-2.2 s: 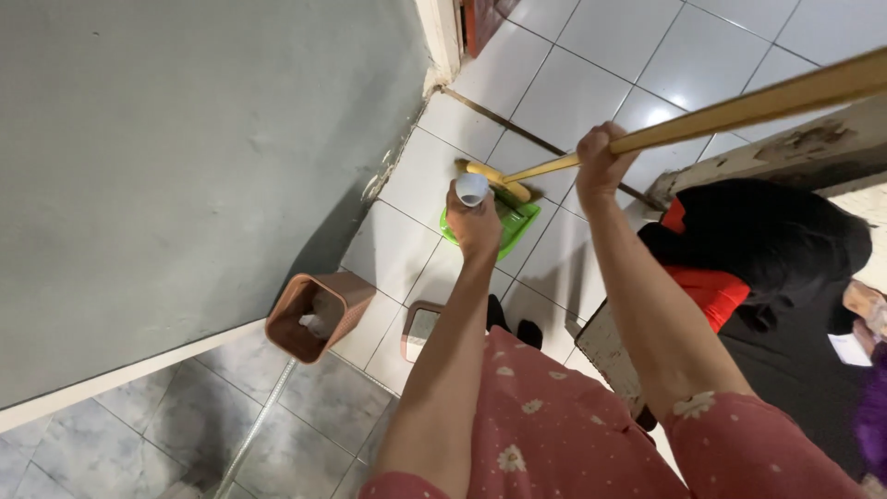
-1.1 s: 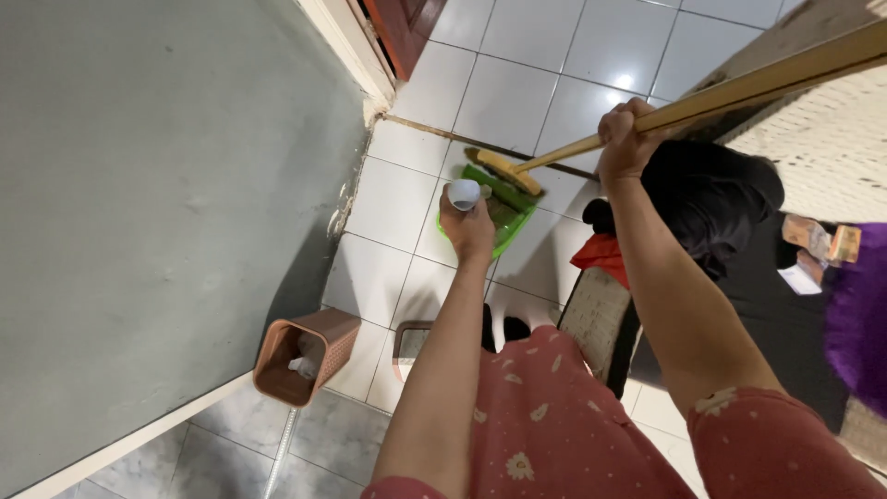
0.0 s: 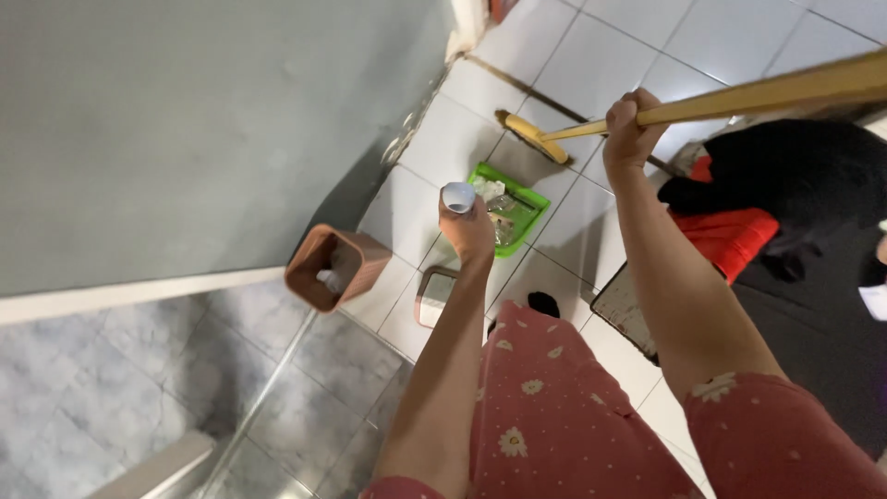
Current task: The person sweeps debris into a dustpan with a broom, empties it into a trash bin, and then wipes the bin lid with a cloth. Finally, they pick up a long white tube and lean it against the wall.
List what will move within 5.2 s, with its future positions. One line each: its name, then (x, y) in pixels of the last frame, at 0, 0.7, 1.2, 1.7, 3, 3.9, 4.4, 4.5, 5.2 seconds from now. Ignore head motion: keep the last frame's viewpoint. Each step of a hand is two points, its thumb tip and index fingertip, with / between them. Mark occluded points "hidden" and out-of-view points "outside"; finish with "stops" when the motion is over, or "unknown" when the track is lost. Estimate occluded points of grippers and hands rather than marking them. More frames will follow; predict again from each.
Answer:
yellow broom: (621, 123) (546, 85) (493, 104) (427, 58) (375, 32) (388, 42) (405, 56) stops
green long-handled dustpan: (503, 209) (448, 212) (409, 219) (368, 214) (375, 145) (363, 148) (364, 150) (376, 158) (377, 199)
left hand: (474, 196)/(467, 191) (412, 208)/(403, 206) (370, 211)/(362, 211) (322, 191)/(307, 188) (331, 94)/(317, 75) (306, 101)/(289, 83) (300, 93)/(286, 77) (294, 96)/(282, 73) (313, 185)/(309, 194)
right hand: (625, 107)/(632, 121) (517, 68)/(529, 82) (436, 93)/(444, 99) (352, 50)/(359, 54) outside (333, 29)/outside (350, 106)/(328, 79) (349, 137)/(322, 109) (337, 210)/(333, 201)

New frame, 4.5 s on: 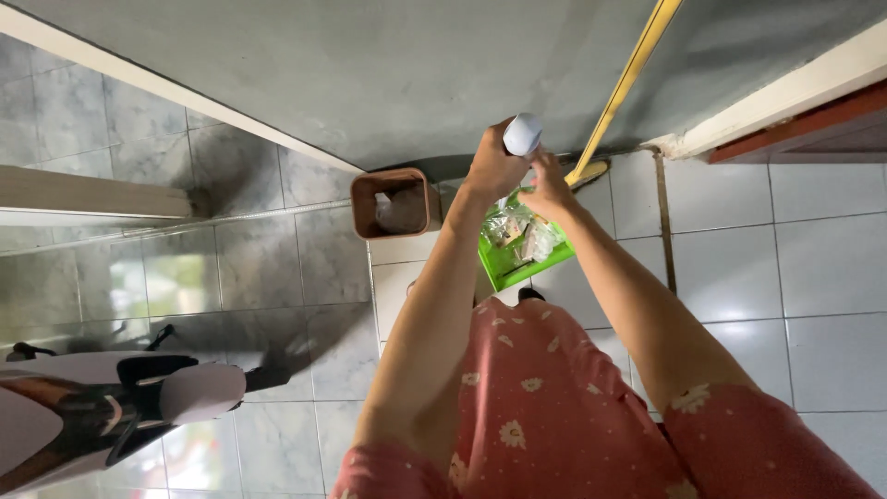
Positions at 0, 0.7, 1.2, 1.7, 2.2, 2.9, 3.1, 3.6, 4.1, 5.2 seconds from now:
green long-handled dustpan: (523, 241) (490, 269) (437, 290) (452, 304) (403, 275) (359, 269) (364, 261) (370, 245) (365, 234) (372, 240)
left hand: (523, 155)/(535, 126) (462, 225)/(450, 217) (396, 262)/(387, 255) (372, 274)/(359, 263) (325, 296)/(315, 292) (297, 291)/(296, 288) (291, 288)/(289, 286) (292, 277)/(290, 274) (285, 270)/(283, 270) (270, 267)/(267, 264)
right hand: (519, 188)/(524, 149) (452, 231)/(456, 221) (400, 268)/(400, 257) (399, 279)/(395, 258) (357, 301)/(353, 275) (318, 304)/(310, 285) (331, 296)/(328, 280) (340, 282)/(325, 271) (327, 276)/(316, 269) (325, 274)/(314, 262)

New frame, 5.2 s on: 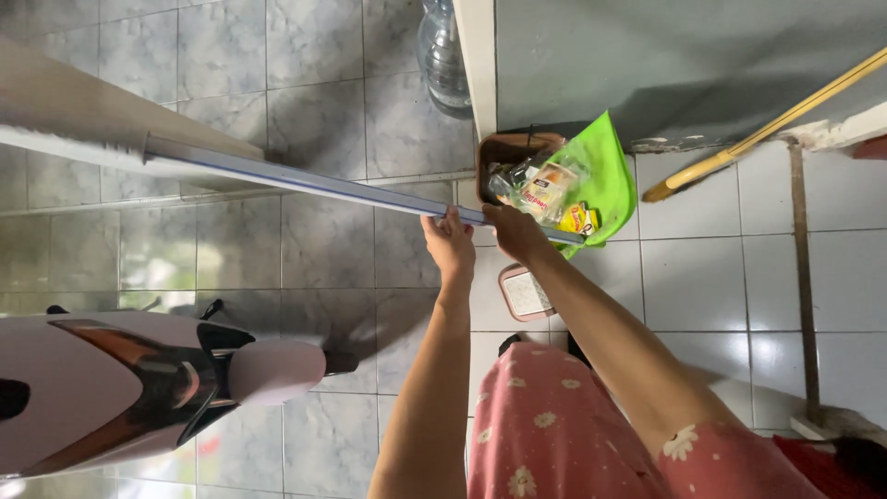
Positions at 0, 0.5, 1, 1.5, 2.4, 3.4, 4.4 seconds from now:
green long-handled dustpan: (582, 183) (601, 196) (613, 202) (594, 185) (587, 176) (587, 182) (643, 260)
left hand: (453, 208)/(441, 206) (460, 207)/(452, 204) (469, 205)/(465, 205) (463, 201)/(456, 199) (465, 197)/(448, 190) (465, 186)/(448, 180) (559, 179)/(542, 163)
right hand: (496, 228)/(485, 212) (502, 233)/(495, 214) (513, 228)/(500, 211) (501, 219)/(490, 203) (489, 206)/(479, 197) (481, 200)/(478, 188) (541, 225)/(547, 193)

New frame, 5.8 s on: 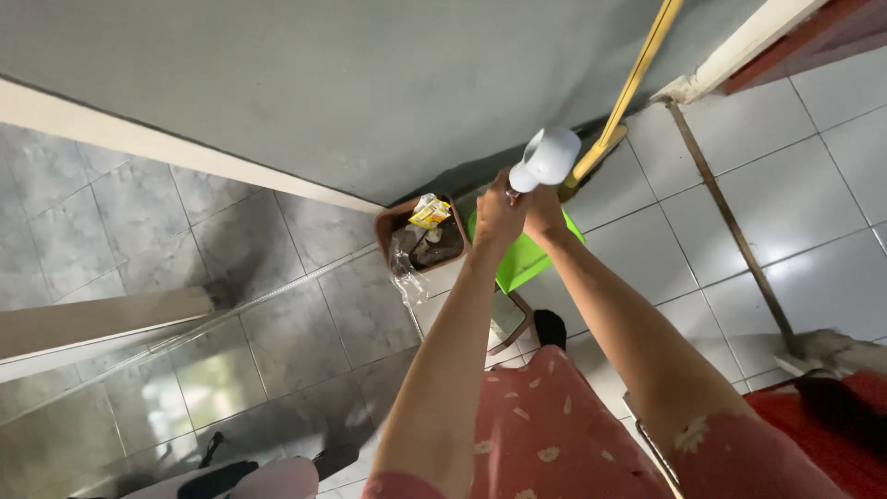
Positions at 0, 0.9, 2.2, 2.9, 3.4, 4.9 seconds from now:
yellow broom: (635, 79) (635, 79) (640, 102) (551, 150) (509, 141) (510, 221)
green long-handled dustpan: (524, 249) (522, 200) (509, 210) stops
left hand: (529, 186)/(519, 171) (511, 145)/(496, 134) (666, 87)/(659, 65) (542, 189)/(546, 165) (479, 185)/(476, 150) (477, 246)/(462, 216)
right hand: (505, 199)/(511, 196) (513, 147)/(503, 124) (652, 83)/(664, 82) (544, 183)/(551, 174) (479, 163)/(483, 152) (503, 226)/(507, 214)

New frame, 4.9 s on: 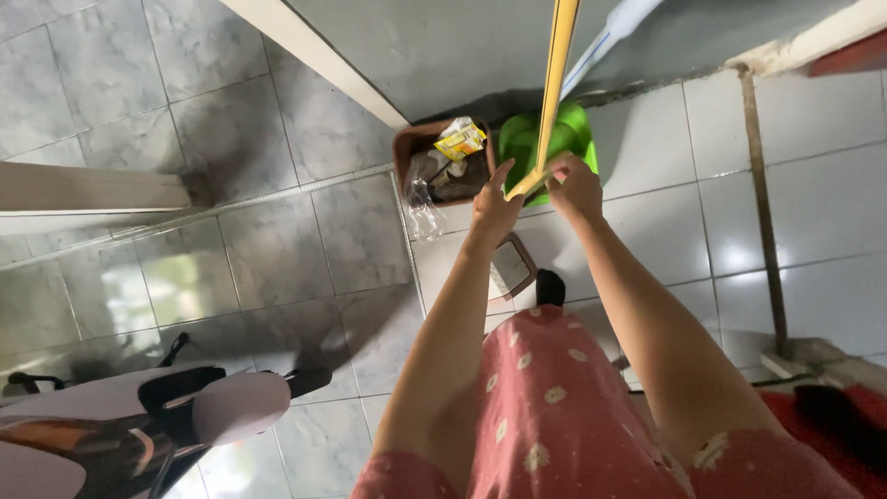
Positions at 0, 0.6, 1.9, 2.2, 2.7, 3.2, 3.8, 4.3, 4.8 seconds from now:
brown and white bin lid: (509, 268) (509, 268) (476, 249) (476, 249) (485, 263) (474, 270) (425, 198) (423, 159) (414, 155)
left hand: (520, 198)/(509, 159) (483, 302)/(471, 280) (473, 281)/(466, 266) (475, 277)/(470, 265) (480, 294)/(476, 276) (472, 304)/(471, 281) (425, 256)/(426, 221) (427, 229)/(428, 196) (421, 225)/(410, 205)
right hand: (552, 180)/(559, 167) (517, 298)/(521, 276) (494, 276)/(496, 263) (491, 273)/(487, 265) (507, 285)/(501, 277) (513, 294)/(508, 281) (467, 229)/(458, 214) (468, 195)/(458, 180) (469, 193)/(458, 177)

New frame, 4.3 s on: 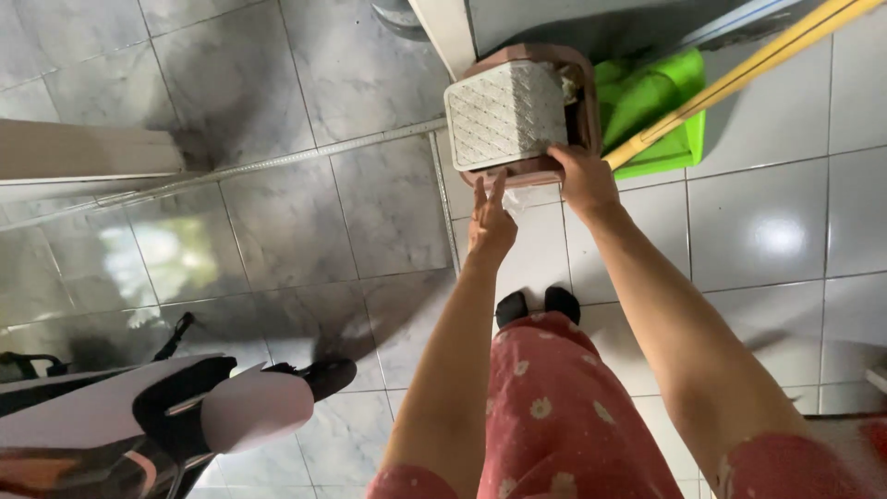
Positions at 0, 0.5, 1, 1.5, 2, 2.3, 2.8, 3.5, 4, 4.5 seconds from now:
brown and white bin lid: (518, 115) (513, 112) (534, 154) (527, 182) (531, 119) (526, 112) (538, 111) stops
left hand: (497, 214)/(501, 169) (488, 207)/(473, 179) (487, 226)/(488, 211) (471, 237)/(479, 229) (485, 187)/(478, 175) (500, 177)/(486, 163) (516, 190)/(504, 163) (528, 192)/(518, 157) (670, 228)/(635, 175) outside
right hand: (563, 169)/(550, 147) (569, 167)/(557, 144) (576, 222)/(572, 204) (573, 239)/(558, 226) (579, 172)/(567, 153) (571, 165)/(560, 145) (582, 164)/(584, 145) (578, 171)/(577, 161) (690, 227)/(687, 209) outside

